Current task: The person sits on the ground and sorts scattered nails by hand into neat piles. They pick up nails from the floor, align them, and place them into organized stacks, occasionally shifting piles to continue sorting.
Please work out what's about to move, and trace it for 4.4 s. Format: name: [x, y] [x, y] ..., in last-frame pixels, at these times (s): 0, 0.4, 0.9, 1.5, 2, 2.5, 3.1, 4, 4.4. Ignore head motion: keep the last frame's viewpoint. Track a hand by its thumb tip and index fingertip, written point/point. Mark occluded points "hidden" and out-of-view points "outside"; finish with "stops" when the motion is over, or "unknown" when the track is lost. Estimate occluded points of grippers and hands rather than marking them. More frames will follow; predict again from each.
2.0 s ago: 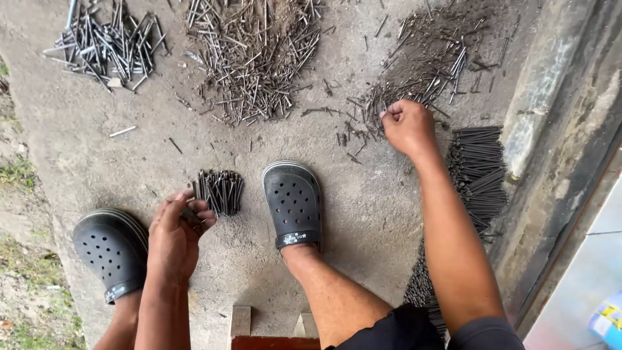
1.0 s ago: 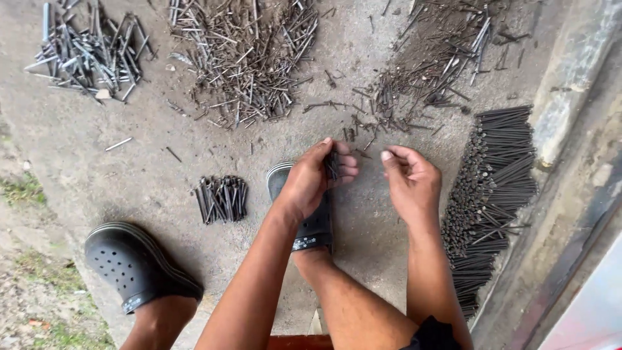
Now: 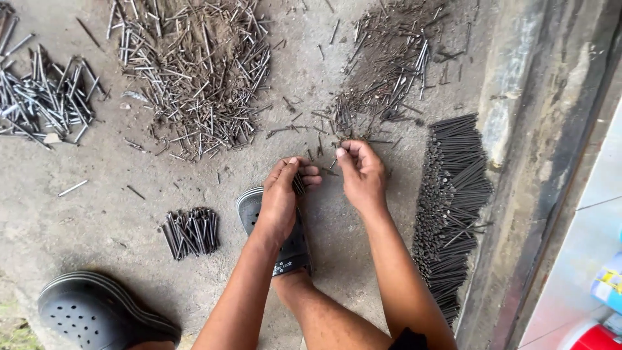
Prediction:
bundle of dark nails: [297, 183] [313, 177] [305, 178] [307, 180] [334, 158] [340, 141] [331, 149] [329, 154] [317, 172]
thin steel nail: hidden hidden hidden hidden hidden [415, 77] [409, 88] [338, 148] hidden
left hand: [293, 160]/[306, 161] [313, 169]/[316, 165] [311, 168]/[309, 155] [316, 173]/[316, 156] [338, 136]/[347, 131] [341, 123]/[350, 110] [334, 125]/[344, 121] [327, 133]/[340, 129] [313, 147]/[323, 159]
right hand: [339, 152]/[338, 148] [320, 179]/[323, 167] [412, 134]/[410, 127] [425, 93]/[439, 79] [404, 122]/[402, 124] [408, 77]/[411, 66] [407, 96]/[408, 95] [342, 163]/[343, 152] [368, 123]/[372, 124]

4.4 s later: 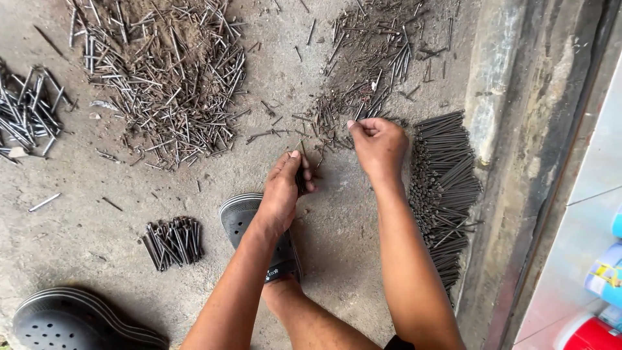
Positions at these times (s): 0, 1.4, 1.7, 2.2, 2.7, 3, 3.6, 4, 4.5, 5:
bundle of dark nails: [300, 179] [304, 190] [302, 189] [302, 185] [317, 154] [316, 155] [299, 179] [301, 179] [305, 174] [307, 184]
thin steel nail: hidden [404, 55] [405, 56] [412, 56] [352, 129] [325, 154] hidden hidden hidden hidden
thin steel nail: hidden hidden hidden hidden hidden hidden hidden [396, 47] [404, 89] hidden
left hand: [296, 153]/[307, 165] [306, 171]/[317, 171] [303, 168]/[314, 169] [303, 165]/[315, 165] [318, 131]/[335, 125] [312, 132]/[331, 127] [296, 154]/[310, 159] [297, 154]/[309, 160] [301, 151]/[314, 148] [304, 163]/[318, 162]
right hand: [352, 127]/[356, 128] [401, 67]/[405, 71] [409, 71]/[409, 70] [410, 67]/[407, 71] [356, 146]/[353, 144] [334, 160]/[337, 149] [408, 93]/[405, 91] [393, 64]/[398, 60] [402, 97]/[403, 98] [438, 73]/[438, 71]

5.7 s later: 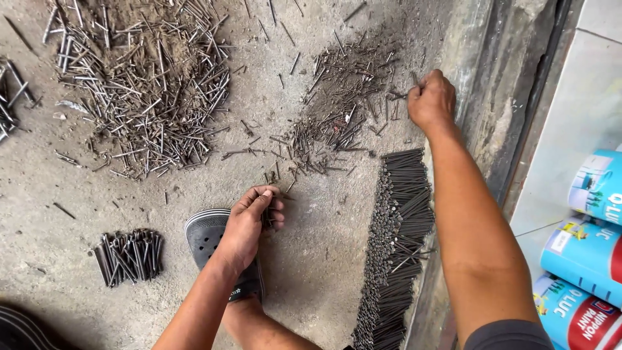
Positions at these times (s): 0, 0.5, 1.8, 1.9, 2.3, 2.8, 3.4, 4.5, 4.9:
bundle of dark nails: [266, 212] [267, 212] [265, 201] [263, 201] [264, 200] [267, 199] stops
short dark nail: hidden [397, 108] [334, 150] [322, 160] hidden hidden hidden hidden hidden
thin steel nail: hidden hidden hidden hidden [311, 140] [357, 126] hidden hidden hidden
short dark nail: hidden hidden hidden hidden hidden hidden hidden [324, 168] [281, 199]
left hand: [269, 192]/[279, 192] [270, 191]/[278, 190] [263, 183]/[276, 176] [261, 180]/[277, 176] [260, 181]/[277, 175] [268, 210]/[279, 176] [273, 194]/[277, 179] [263, 180]/[276, 180] [266, 182]/[279, 178]
right hand: [416, 92]/[420, 90] [402, 103]/[403, 95] [328, 162]/[331, 164] [318, 171]/[319, 172] [308, 149]/[311, 150] [350, 135]/[352, 136] [322, 182]/[326, 178] [326, 181]/[327, 181] [288, 202]/[286, 200]

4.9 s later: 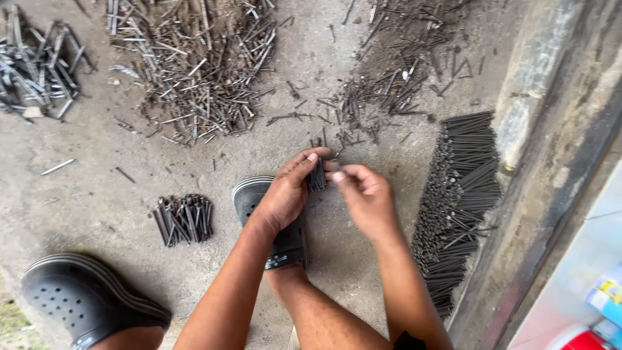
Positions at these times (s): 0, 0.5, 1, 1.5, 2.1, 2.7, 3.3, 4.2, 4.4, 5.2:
left hand: [313, 155]/[326, 150] [312, 156]/[320, 162] [313, 155]/[324, 159] [312, 155]/[326, 154] [317, 160]/[327, 161] [316, 157]/[327, 157] [315, 157]/[328, 151] [325, 173]/[330, 167] [324, 175]/[331, 167] [316, 161]/[329, 161]
right hand: [337, 176]/[335, 173] [416, 117]/[415, 111] [426, 127]/[426, 123] [396, 146]/[400, 145] [425, 95]/[421, 85] [419, 103]/[420, 99] [354, 179]/[352, 173] [426, 35]/[429, 32] [440, 21]/[443, 14] [373, 41]/[372, 48]

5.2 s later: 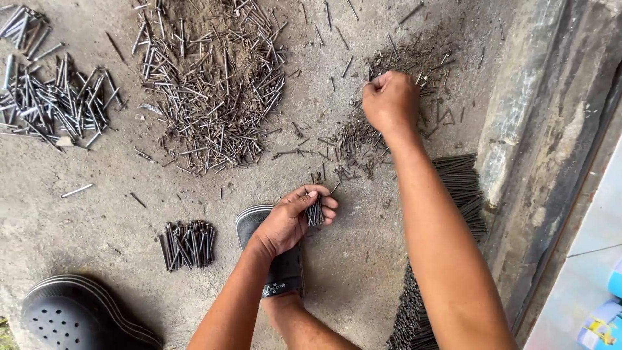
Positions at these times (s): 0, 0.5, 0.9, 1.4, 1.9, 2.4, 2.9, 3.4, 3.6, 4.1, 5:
bundle of dark nails: [314, 209] [313, 204] [313, 207] [323, 186] [335, 171] [323, 148] [346, 117] [305, 102] [311, 92] [278, 106] [328, 168]
left hand: [315, 192]/[327, 192] [309, 185]/[326, 178] [312, 189]/[325, 189] [320, 164]/[333, 158] [334, 169]/[342, 145] [331, 122]/[334, 122] [341, 89]/[357, 94] [294, 73]/[312, 77] [294, 60]/[322, 68] [267, 79]/[285, 85] [325, 139]/[341, 152]
right hand: [369, 90]/[367, 95] [352, 183]/[348, 186] [389, 107]/[394, 103] [398, 84]/[402, 85] [411, 88]/[414, 85] [388, 62]/[388, 64] [401, 55]/[400, 62] [385, 31]/[385, 39] [327, 71]/[327, 73] [326, 30]/[327, 30] [430, 123]/[434, 121]

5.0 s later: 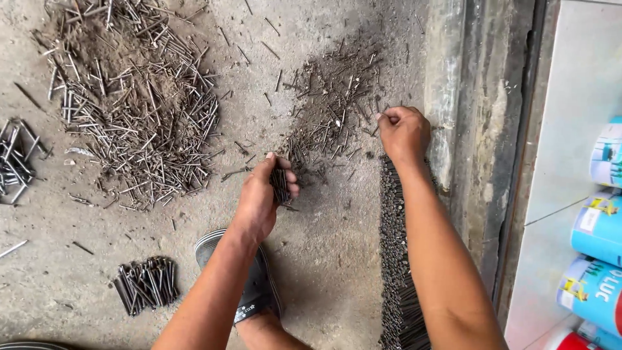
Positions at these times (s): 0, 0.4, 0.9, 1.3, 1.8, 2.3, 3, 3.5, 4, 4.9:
bundle of dark nails: [279, 183] [286, 181] [284, 174] [300, 158] [289, 163] [271, 175] [282, 187] [281, 187] [274, 180] [248, 178]
left hand: [271, 156]/[289, 165] [278, 156]/[292, 161] [276, 149]/[290, 153] [291, 131]/[310, 132] [289, 139]/[293, 138] [268, 152]/[272, 152] [281, 166]/[286, 161] [277, 160]/[293, 169] [269, 153]/[280, 157] [257, 163]/[253, 153]
right hand: [376, 122]/[380, 119] [385, 120]/[385, 114] [369, 126]/[373, 124] [345, 149]/[346, 149] [352, 120]/[352, 118] [330, 149]/[331, 143] [301, 200]/[297, 201] [320, 157]/[318, 152] [305, 183]/[305, 179] [300, 165]/[299, 159]

